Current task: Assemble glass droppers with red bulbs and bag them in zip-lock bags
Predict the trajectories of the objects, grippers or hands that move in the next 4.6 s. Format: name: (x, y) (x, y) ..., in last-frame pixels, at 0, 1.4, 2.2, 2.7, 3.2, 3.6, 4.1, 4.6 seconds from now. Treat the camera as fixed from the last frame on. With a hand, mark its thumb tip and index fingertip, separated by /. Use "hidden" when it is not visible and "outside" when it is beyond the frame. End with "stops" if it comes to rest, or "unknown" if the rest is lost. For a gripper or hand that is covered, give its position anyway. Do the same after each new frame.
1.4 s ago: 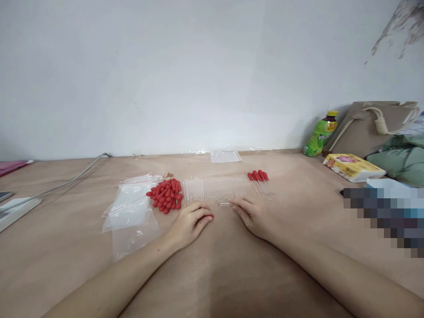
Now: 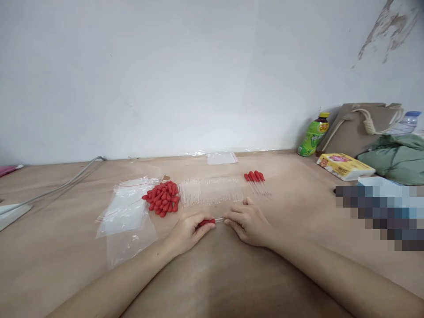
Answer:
red rubber bulb: (207, 223) (207, 220) (255, 170) (254, 172) hidden hidden hidden hidden
clear glass dropper tube: (221, 220) (219, 218) (261, 181) (260, 182) hidden hidden hidden hidden
clear glass dropper tube: hidden hidden hidden hidden hidden (238, 192) (234, 194) (227, 208)
left hand: (213, 224)/(215, 221) (212, 222)/(215, 219) (211, 223)/(216, 211) (211, 223)/(217, 213) (211, 223)/(217, 216) (212, 223)/(217, 219) (182, 186)/(179, 188) (174, 185)/(170, 185)
right hand: (228, 218)/(223, 218) (222, 218)/(227, 227) (258, 177)/(264, 183) (257, 180)/(263, 187) (245, 185)/(250, 190) (241, 188)/(243, 187) (237, 196)/(239, 199) (234, 213)/(235, 213)

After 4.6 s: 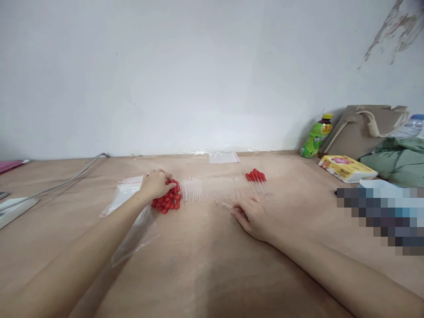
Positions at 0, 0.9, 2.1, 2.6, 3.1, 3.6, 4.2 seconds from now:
red rubber bulb: (169, 182) (205, 208) (210, 220) (207, 215) (207, 219) (208, 218) (247, 173)
clear glass dropper tube: (229, 207) (223, 209) (223, 219) (222, 216) (222, 219) (221, 218) (253, 185)
left hand: (176, 183)/(172, 183) (212, 210)/(210, 207) (216, 223)/(219, 220) (213, 220)/(213, 215) (215, 224)/(215, 221) (215, 222)/(216, 219) (212, 220)/(213, 207)
right hand: (235, 212)/(236, 213) (229, 215)/(224, 212) (228, 219)/(226, 222) (231, 216)/(228, 218) (229, 218)/(229, 223) (227, 217)/(228, 224) (253, 185)/(255, 192)

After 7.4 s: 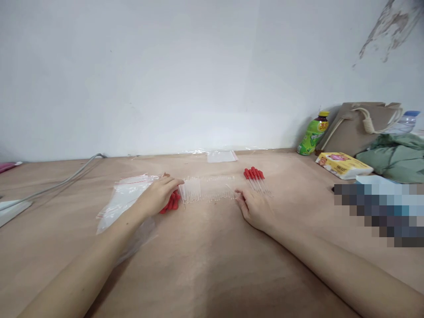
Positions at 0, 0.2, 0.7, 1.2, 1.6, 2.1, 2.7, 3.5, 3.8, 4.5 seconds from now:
red rubber bulb: (176, 187) (195, 191) (207, 209) (208, 212) (210, 217) (208, 219) (208, 219) (260, 167) (257, 169) (256, 170)
clear glass dropper tube: (232, 193) (228, 194) (222, 204) (221, 210) (223, 215) (221, 216) (219, 218) (265, 178) (262, 180) (261, 181)
left hand: (175, 186)/(184, 187) (192, 195)/(196, 194) (211, 213)/(212, 207) (212, 214)/(214, 215) (214, 218)/(217, 220) (215, 221)/(216, 220) (215, 222)/(218, 221) (212, 213)/(214, 207) (212, 215)/(214, 211) (212, 215)/(215, 212)
right hand: (239, 198)/(236, 194) (239, 200)/(231, 195) (232, 207)/(228, 208) (230, 212)/(226, 214) (232, 214)/(228, 217) (227, 214)/(229, 221) (224, 215)/(229, 224) (262, 174)/(263, 179) (258, 177)/(260, 178) (259, 178)/(258, 176)

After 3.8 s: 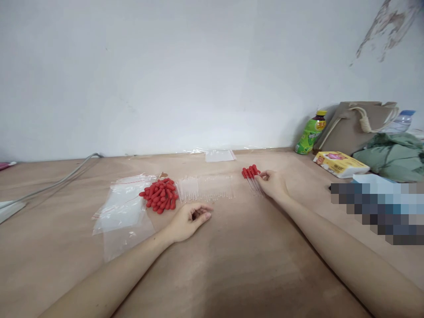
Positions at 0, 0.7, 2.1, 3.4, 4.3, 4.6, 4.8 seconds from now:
red rubber bulb: hidden hidden (172, 194) (207, 206) (202, 212) (203, 208) (199, 205)
clear glass dropper tube: hidden hidden (236, 192) (224, 202) (217, 216) (218, 208) (223, 202)
left hand: (210, 215)/(212, 211) (210, 215)/(213, 212) (180, 197)/(178, 197) (208, 210)/(206, 207) (211, 215)/(214, 212) (209, 211)/(211, 206) (207, 205)/(207, 203)
right hand: (256, 177)/(259, 178) (257, 177)/(256, 176) (239, 190)/(241, 191) (232, 207)/(230, 208) (225, 216)/(225, 219) (227, 211)/(225, 214) (229, 207)/(226, 210)

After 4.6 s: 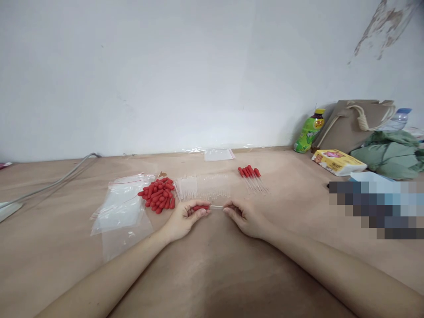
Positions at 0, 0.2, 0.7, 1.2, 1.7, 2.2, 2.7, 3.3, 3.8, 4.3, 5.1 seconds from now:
red rubber bulb: (202, 207) (199, 204) (204, 205) (204, 209) (206, 217) (205, 218) (206, 219) (207, 219) (231, 174) (256, 169) hidden
clear glass dropper tube: (217, 207) (222, 201) (219, 204) (218, 210) (220, 215) (219, 215) (218, 217) (218, 218) (242, 180) (263, 178) hidden
left hand: (208, 210)/(210, 205) (206, 204)/(206, 202) (210, 207)/(208, 202) (213, 213)/(214, 213) (214, 219)/(215, 223) (214, 220)/(216, 223) (213, 222)/(216, 223) (214, 222)/(217, 223) (211, 218)/(209, 199) (212, 220)/(213, 210) (213, 219)/(209, 220)
right hand: (226, 210)/(224, 213) (228, 206)/(225, 208) (226, 208)/(224, 210) (225, 213)/(224, 217) (227, 213)/(224, 216) (225, 214)/(224, 219) (222, 215)/(227, 223) (220, 215)/(223, 226) (245, 182)/(242, 185) (262, 175)/(262, 179) (235, 182)/(237, 186)

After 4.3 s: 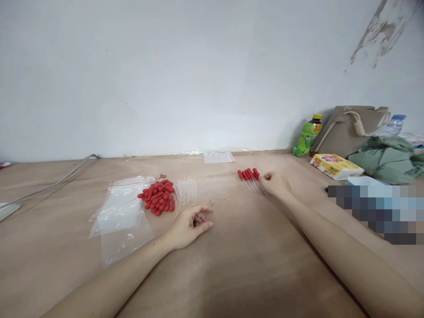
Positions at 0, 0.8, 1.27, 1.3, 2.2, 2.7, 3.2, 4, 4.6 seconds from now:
red rubber bulb: hidden hidden (170, 204) (171, 205) (209, 223) (206, 217) (210, 223) (207, 222) (206, 218)
clear glass dropper tube: hidden hidden (227, 190) (227, 190) (226, 206) (221, 216) (222, 221) (221, 220) (220, 217)
left hand: (211, 223)/(212, 213) (212, 222)/(209, 223) (174, 206)/(168, 208) (173, 207)/(168, 208) (214, 226)/(215, 225) (213, 219)/(216, 217) (215, 226)/(217, 227) (214, 224)/(216, 225) (213, 222)/(215, 220)
right hand: (261, 178)/(262, 182) (235, 185)/(236, 189) (227, 185)/(229, 187) (228, 185)/(230, 188) (235, 210)/(227, 205) (230, 221)/(222, 217) (230, 221)/(223, 221) (228, 219)/(226, 223) (224, 218)/(225, 221)

